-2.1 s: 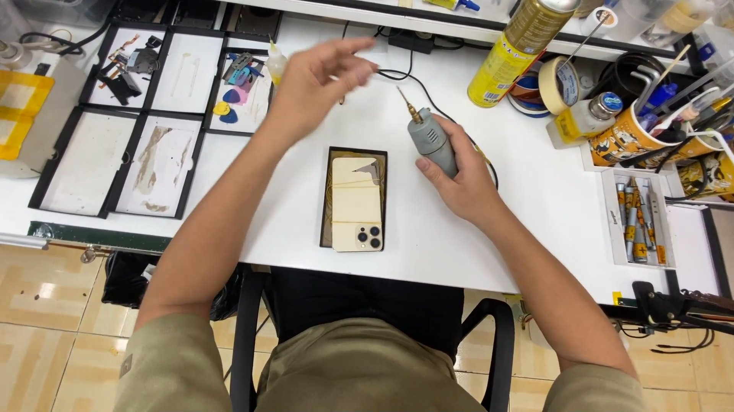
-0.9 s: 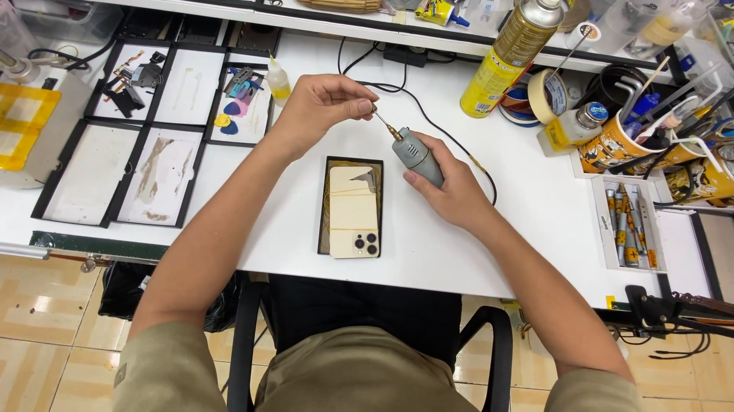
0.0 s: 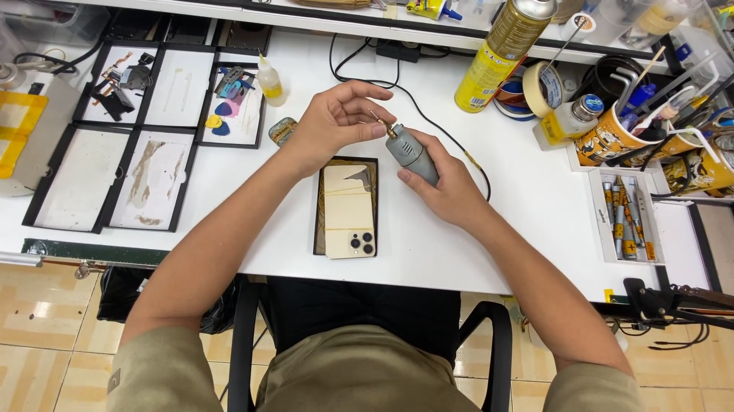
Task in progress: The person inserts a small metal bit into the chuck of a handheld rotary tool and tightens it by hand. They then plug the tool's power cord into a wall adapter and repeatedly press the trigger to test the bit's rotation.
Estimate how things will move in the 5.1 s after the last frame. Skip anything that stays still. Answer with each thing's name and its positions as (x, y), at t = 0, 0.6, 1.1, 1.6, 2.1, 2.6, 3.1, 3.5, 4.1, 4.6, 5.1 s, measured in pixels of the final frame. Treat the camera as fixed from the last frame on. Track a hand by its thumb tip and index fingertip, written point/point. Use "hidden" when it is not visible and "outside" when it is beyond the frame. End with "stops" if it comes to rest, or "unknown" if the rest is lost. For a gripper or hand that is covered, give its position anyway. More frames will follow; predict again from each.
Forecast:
left hand: (386, 133)/(387, 96) (385, 118)/(388, 77) (388, 117)/(379, 82) (384, 115)/(385, 81) (379, 105)/(375, 116) (389, 116)/(389, 90) (390, 122)/(383, 78) (392, 119)/(389, 89) (396, 123)/(391, 90) (397, 124)/(397, 83) (395, 124)/(388, 85)

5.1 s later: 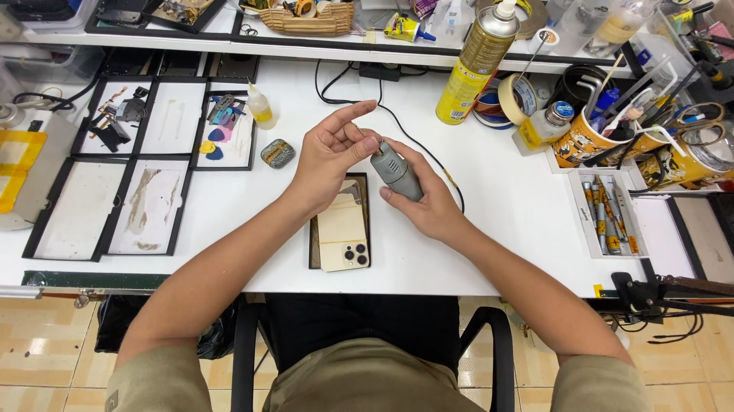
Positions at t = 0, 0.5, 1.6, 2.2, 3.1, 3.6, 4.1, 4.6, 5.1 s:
left hand: (378, 140)/(370, 104) (398, 169)/(394, 133) (398, 175)/(394, 142) (400, 172)/(396, 140) (398, 172)/(394, 140) (399, 173)/(395, 139) (398, 172)/(396, 139) (398, 173)/(396, 140) (381, 135)/(385, 113)
right hand: (382, 189)/(389, 140) (394, 189)/(399, 128) (392, 191)/(397, 135) (394, 195)/(398, 133) (396, 198)/(398, 132) (395, 197)/(397, 132) (396, 197)/(398, 132) (396, 197)/(398, 134) (388, 193)/(398, 131)

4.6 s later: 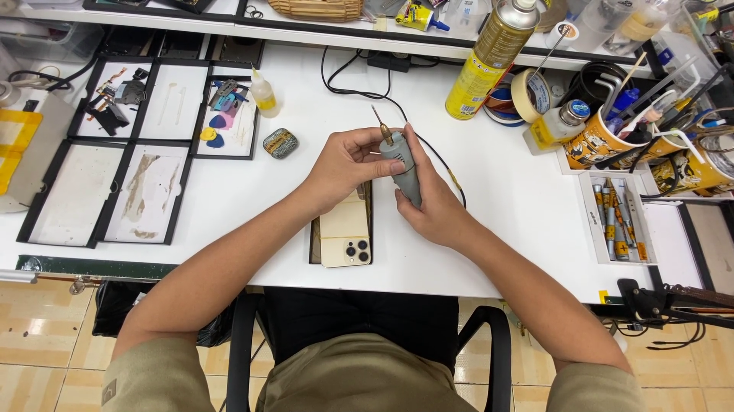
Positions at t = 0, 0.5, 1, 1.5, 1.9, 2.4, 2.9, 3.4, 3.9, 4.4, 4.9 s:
left hand: (406, 171)/(405, 135) (390, 131)/(395, 107) (385, 133)/(387, 119) (385, 136)/(381, 128) (385, 135)/(370, 137) (384, 130)/(369, 142) (389, 132)/(387, 132) (385, 131)/(379, 138) (387, 129)/(377, 142) (397, 173)/(398, 127) (395, 173)/(399, 150)
right hand: (402, 194)/(407, 129) (394, 190)/(408, 127) (396, 185)/(403, 131) (393, 186)/(398, 138) (392, 186)/(395, 139) (390, 187)/(392, 141) (391, 186)/(398, 136) (391, 186)/(396, 142) (387, 191)/(398, 141) (402, 197)/(407, 128) (399, 185)/(401, 126)

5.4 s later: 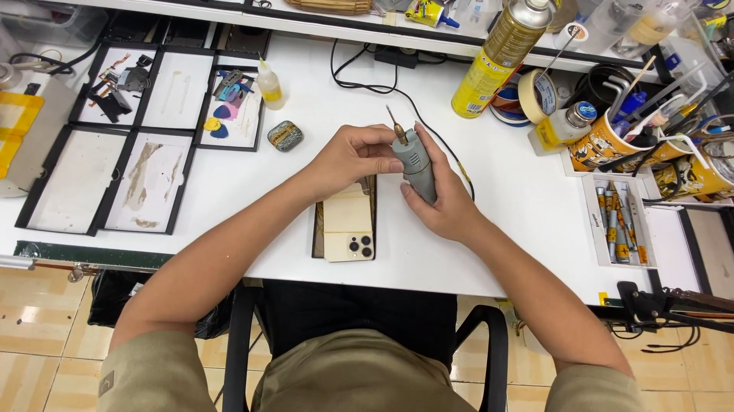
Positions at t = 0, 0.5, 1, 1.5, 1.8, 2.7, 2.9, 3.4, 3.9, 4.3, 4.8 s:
gray handheld rotary tool with metal bit: (415, 165) (418, 166) (417, 163) (420, 180) (421, 181) (411, 179) (409, 179) (411, 179) (411, 177) stops
left hand: (405, 167)/(412, 144) (408, 166)/(417, 144) (407, 164)/(414, 142) (410, 187)/(425, 151) (410, 190)/(425, 154) (367, 129)/(410, 149) (382, 140)/(411, 148) (384, 141)/(410, 149) (384, 134)/(404, 149) (381, 125)/(401, 147) (382, 122)/(403, 147)
right hand: (406, 184)/(417, 123) (406, 185)/(417, 123) (406, 181)/(419, 121) (411, 188)/(426, 150) (413, 186)/(424, 152) (410, 192)/(415, 153) (410, 191)/(413, 152) (411, 191)/(415, 152) (409, 188)/(413, 142) (407, 188)/(412, 138) (408, 189)/(411, 136)

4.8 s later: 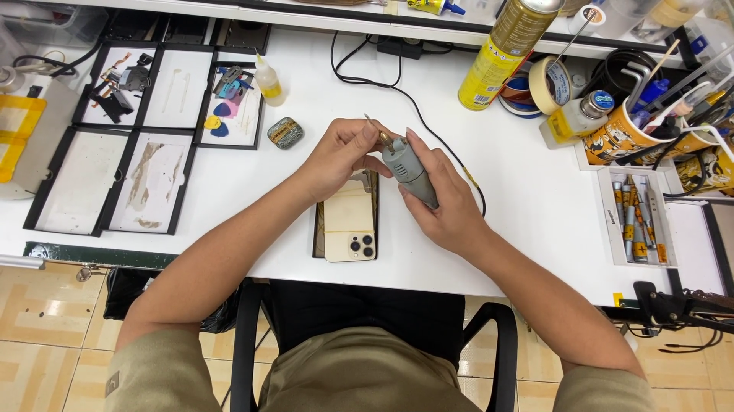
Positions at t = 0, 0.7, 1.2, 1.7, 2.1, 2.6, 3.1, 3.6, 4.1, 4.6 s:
gray handheld rotary tool with metal bit: (409, 172) (410, 171) (415, 169) (419, 160) (414, 156) (415, 158) (453, 154) (445, 158) (436, 165) (435, 167)
black power adapter with dial: (399, 47) (399, 47) (399, 47) (399, 47) (399, 47) (399, 47) (414, 46) (414, 49) (421, 63) (421, 65)
left hand: (379, 119)/(403, 144) (380, 119)/(403, 147) (358, 107)/(406, 143) (400, 154)/(410, 130) (403, 150)/(410, 122) (407, 159)/(410, 131) (420, 74)/(427, 60) (419, 48)/(406, 62) (424, 57)/(424, 53) (435, 56)/(422, 52)
right hand: (408, 188)/(409, 133) (407, 188)/(411, 133) (409, 186)/(419, 128) (411, 186)/(426, 110) (413, 185)/(423, 114) (404, 181)/(423, 113) (435, 164)/(440, 142) (431, 171)/(430, 146) (422, 178)/(421, 151) (420, 182)/(419, 154)

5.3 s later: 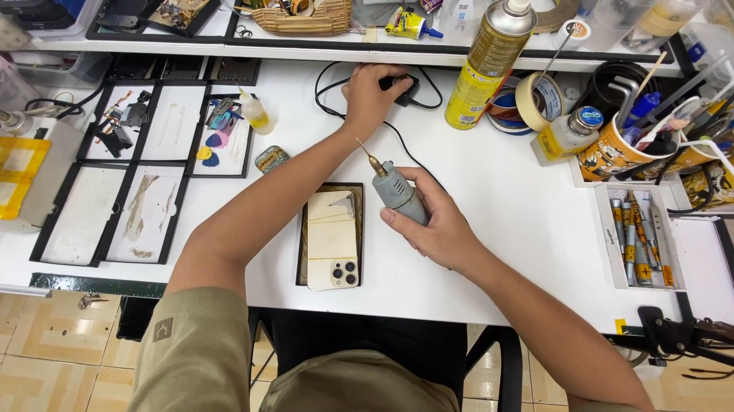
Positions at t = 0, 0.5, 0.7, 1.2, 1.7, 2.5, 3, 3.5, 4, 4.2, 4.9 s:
gray handheld rotary tool with metal bit: (400, 196) (416, 194) (430, 195) (425, 202) (410, 210) (408, 204) (407, 202) (407, 201) (408, 195) (407, 198) (398, 206)
black power adapter with dial: (400, 88) (400, 88) (400, 87) (400, 88) (399, 88) (399, 89) (398, 89) (397, 87) (396, 88) (396, 87) (365, 74)
left hand: (411, 80)/(406, 73) (407, 81)/(406, 71) (409, 81)/(406, 70) (407, 80)/(406, 71) (406, 81)/(406, 71) (408, 80)/(404, 77) (409, 80)/(403, 77) (408, 79)/(402, 77) (407, 79)/(402, 76) (406, 80)/(403, 74) (347, 145)/(387, 166)
right hand: (385, 212)/(384, 181) (399, 208)/(398, 171) (412, 207)/(415, 168) (405, 221)/(412, 180) (386, 227)/(406, 178) (387, 222)/(404, 174) (386, 221)/(404, 176) (385, 220)/(403, 176) (392, 211)/(391, 174) (389, 216)/(388, 178) (380, 223)/(389, 184)

